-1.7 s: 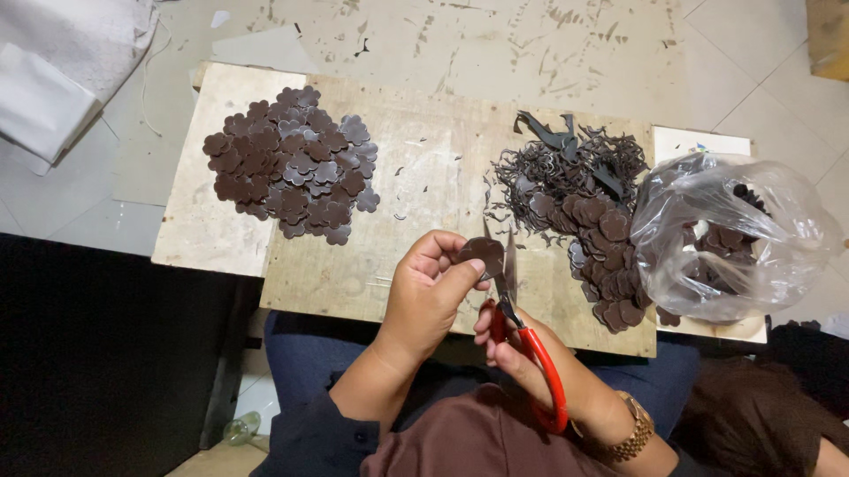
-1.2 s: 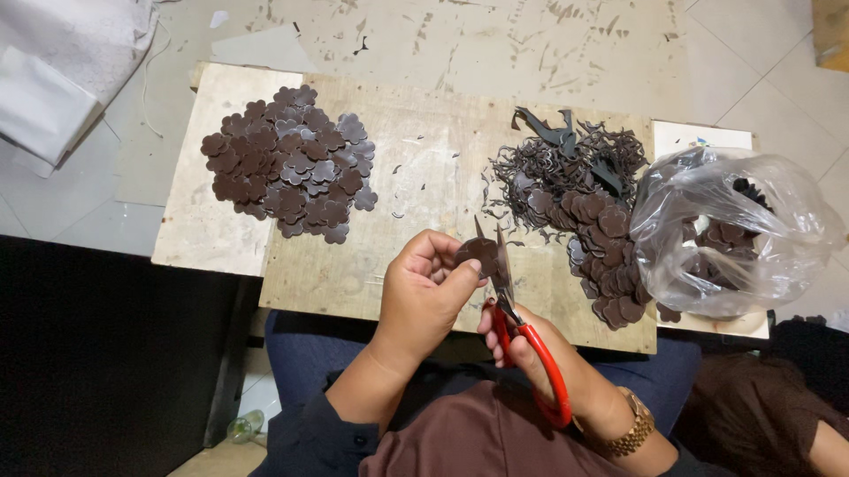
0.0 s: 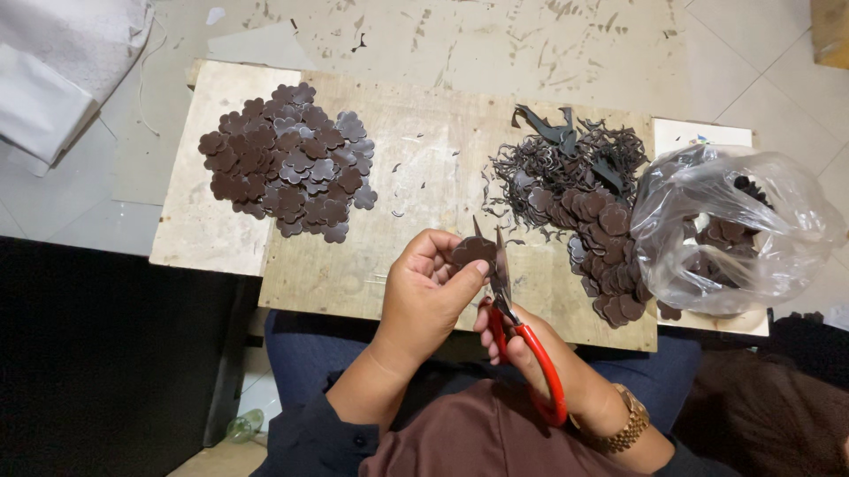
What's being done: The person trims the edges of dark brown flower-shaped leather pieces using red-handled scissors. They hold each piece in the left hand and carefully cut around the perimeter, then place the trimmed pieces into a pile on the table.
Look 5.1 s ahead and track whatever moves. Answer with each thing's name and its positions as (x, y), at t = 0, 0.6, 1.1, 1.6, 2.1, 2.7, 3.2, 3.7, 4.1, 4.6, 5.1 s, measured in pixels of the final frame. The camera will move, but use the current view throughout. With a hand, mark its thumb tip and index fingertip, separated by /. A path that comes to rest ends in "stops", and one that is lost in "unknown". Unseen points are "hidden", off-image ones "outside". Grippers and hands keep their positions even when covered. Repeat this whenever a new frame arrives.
dark brown leather flower piece: (475, 256) (474, 256) (474, 256) (474, 260) (469, 259) (466, 260) (469, 264) (469, 266) (476, 275) (483, 278) (488, 280)
left hand: (481, 267)/(470, 252) (481, 266)/(470, 253) (480, 266)/(471, 254) (479, 271)/(468, 256) (476, 268)/(465, 256) (471, 270)/(460, 256) (473, 275)/(463, 258) (474, 273)/(468, 266) (481, 281)/(476, 277) (479, 276)/(477, 270) (484, 278)/(477, 278)
right hand: (517, 341)/(477, 327) (514, 347)/(477, 330) (523, 339)/(491, 343) (531, 356)/(478, 337) (529, 354)/(497, 350) (521, 345)/(500, 353) (523, 350)/(496, 348) (521, 350)/(489, 346) (527, 355)/(474, 329) (531, 353)/(472, 327) (533, 352)/(473, 321)

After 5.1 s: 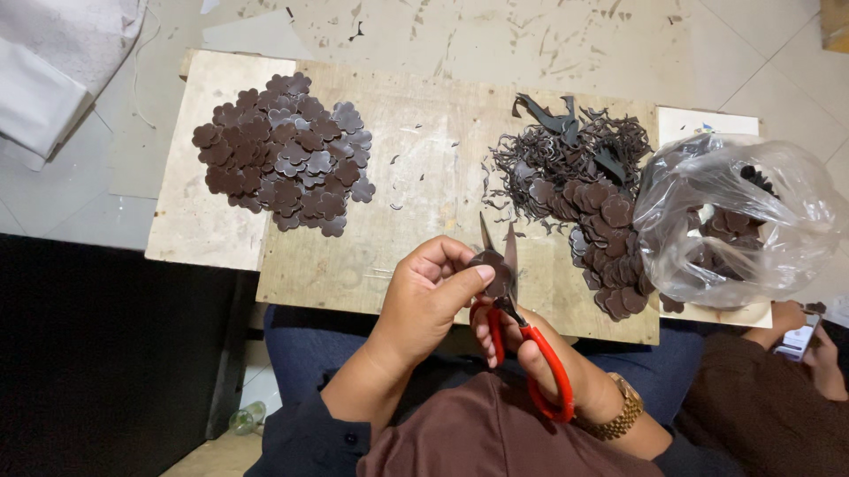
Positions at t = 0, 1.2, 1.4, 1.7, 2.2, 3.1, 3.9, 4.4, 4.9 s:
red-handled scissors: (513, 315) (511, 312) (508, 311) (511, 305) (506, 309) (494, 313) (498, 310) stops
dark brown leather flower piece: (488, 273) (481, 270) (475, 269) (465, 268) (450, 255) (448, 247) (459, 249) stops
left hand: (484, 271)/(477, 271) (474, 262)/(471, 259) (473, 260)/(472, 259) (467, 256)/(464, 257) (461, 257)/(469, 244) (454, 255)/(441, 235) (469, 258)/(451, 241) (468, 260)/(447, 242) (456, 257)/(440, 234)
right hand: (534, 346)/(473, 314) (513, 329)/(491, 336) (511, 325)/(493, 340) (519, 320)/(493, 336) (508, 325)/(484, 333) (494, 335)/(476, 334) (502, 336)/(478, 331) (508, 328)/(490, 341) (505, 329)/(491, 342)

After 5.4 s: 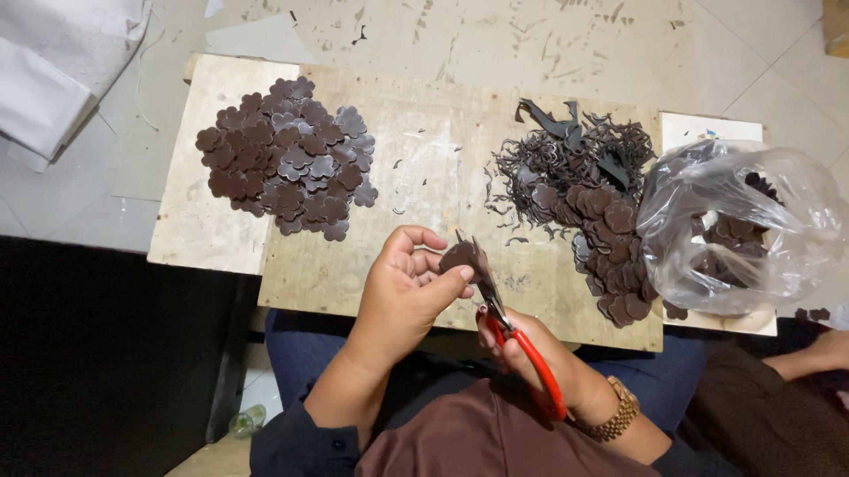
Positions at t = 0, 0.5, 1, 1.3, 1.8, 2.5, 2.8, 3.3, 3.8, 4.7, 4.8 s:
dark brown leather flower piece: (462, 261) (463, 261) (464, 265) (464, 264) (467, 270) (465, 271) (461, 269) (471, 279) (467, 278) (475, 283) (474, 284)
left hand: (462, 272)/(443, 244) (458, 269)/(435, 243) (462, 276)/(440, 247) (461, 273)/(439, 249) (469, 277)/(462, 266) (466, 276)/(459, 270) (462, 273)/(457, 270) (473, 283)/(469, 281) (468, 282)/(467, 278) (474, 279)/(475, 280) (476, 279)/(474, 280)
right hand: (512, 345)/(490, 349) (506, 344)/(489, 351) (511, 349)/(488, 351) (511, 345)/(491, 352) (514, 356)/(479, 349) (527, 359)/(482, 357) (514, 357)/(487, 355) (520, 357)/(471, 339) (512, 343)/(486, 354) (513, 337)/(468, 319) (510, 336)/(468, 318)

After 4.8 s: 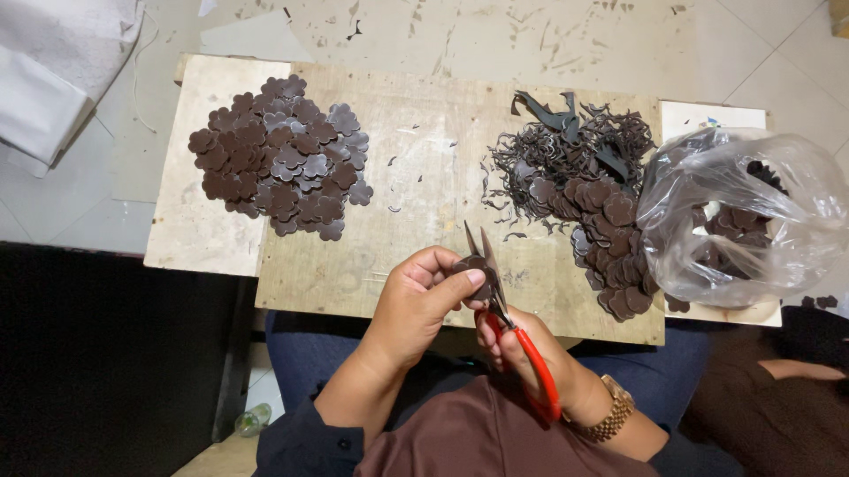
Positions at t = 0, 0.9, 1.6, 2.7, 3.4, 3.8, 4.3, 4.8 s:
dark brown leather flower piece: (472, 280) (461, 272) (450, 265) (447, 262) (447, 266) (459, 256) (456, 251) (454, 250)
left hand: (474, 275)/(472, 276) (461, 268)/(463, 265) (456, 264)/(457, 267) (456, 264)/(457, 265) (457, 271)/(454, 272) (465, 270)/(464, 266) (456, 258)/(466, 260) (455, 257)/(461, 261)
right hand: (510, 332)/(467, 314) (500, 334)/(491, 347) (502, 347)/(481, 348) (494, 328)/(489, 344) (496, 333)/(489, 346) (503, 326)/(491, 341) (499, 324)/(489, 344) (497, 330)/(482, 345)

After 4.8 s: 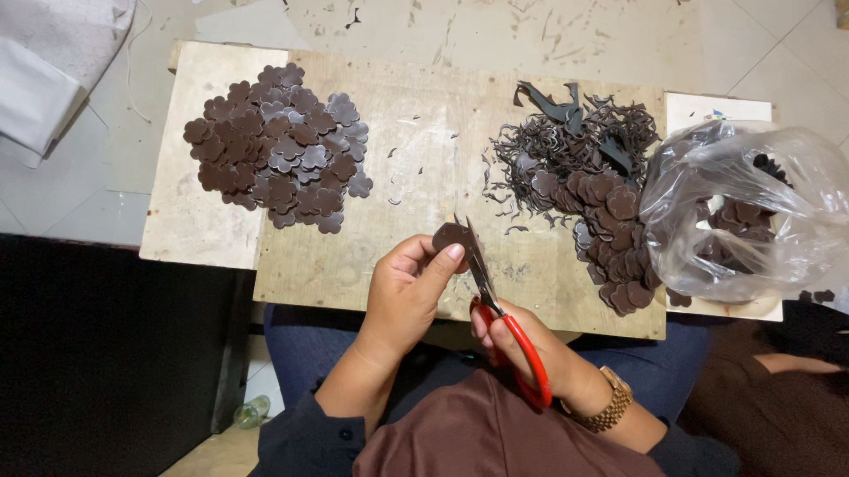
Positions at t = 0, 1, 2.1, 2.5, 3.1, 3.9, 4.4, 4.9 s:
left hand: (455, 251)/(461, 255) (463, 259)/(467, 265) (458, 261)/(462, 266) (467, 265)/(471, 274) (459, 261)/(465, 268) (453, 257)/(459, 262) (455, 261)/(461, 264) (455, 267)/(465, 270)
right hand: (497, 325)/(482, 340) (496, 336)/(472, 334) (499, 334)/(479, 340) (511, 338)/(480, 337) (507, 344)/(470, 335) (499, 328)/(487, 345) (501, 324)/(487, 343) (511, 334)/(474, 347)

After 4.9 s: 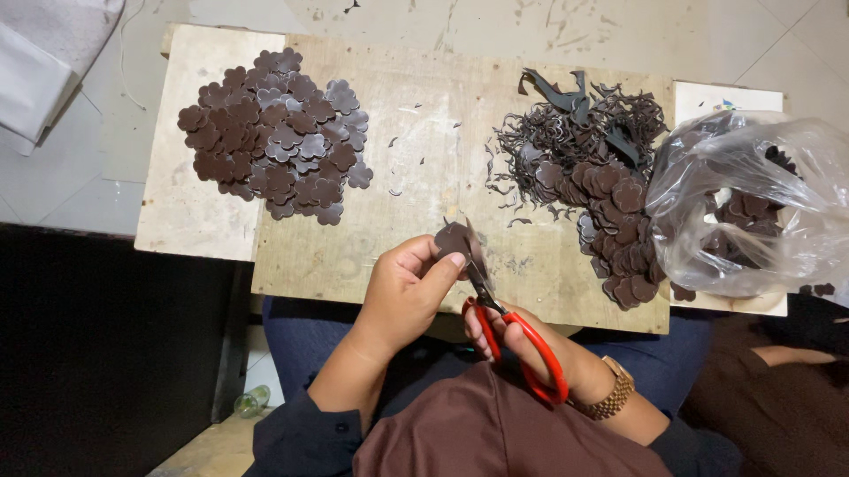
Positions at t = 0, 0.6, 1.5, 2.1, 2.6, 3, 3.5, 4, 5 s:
dark brown leather flower piece: (455, 242) (453, 242) (457, 248) (456, 251) (461, 252) (467, 261) (470, 260) (468, 258) (451, 256)
left hand: (456, 258)/(466, 261) (456, 257)/(467, 260) (463, 257)/(462, 257) (463, 257)/(463, 256) (461, 252)/(462, 249) (470, 263)/(469, 265) (472, 260)/(472, 263) (473, 258)/(474, 258) (455, 247)/(456, 248)
right hand: (513, 326)/(475, 339) (503, 324)/(489, 339) (512, 329)/(488, 338) (510, 328)/(480, 333) (511, 331)/(471, 330) (514, 321)/(470, 316) (509, 316)/(479, 325) (505, 311)/(488, 328) (491, 313)/(492, 333)

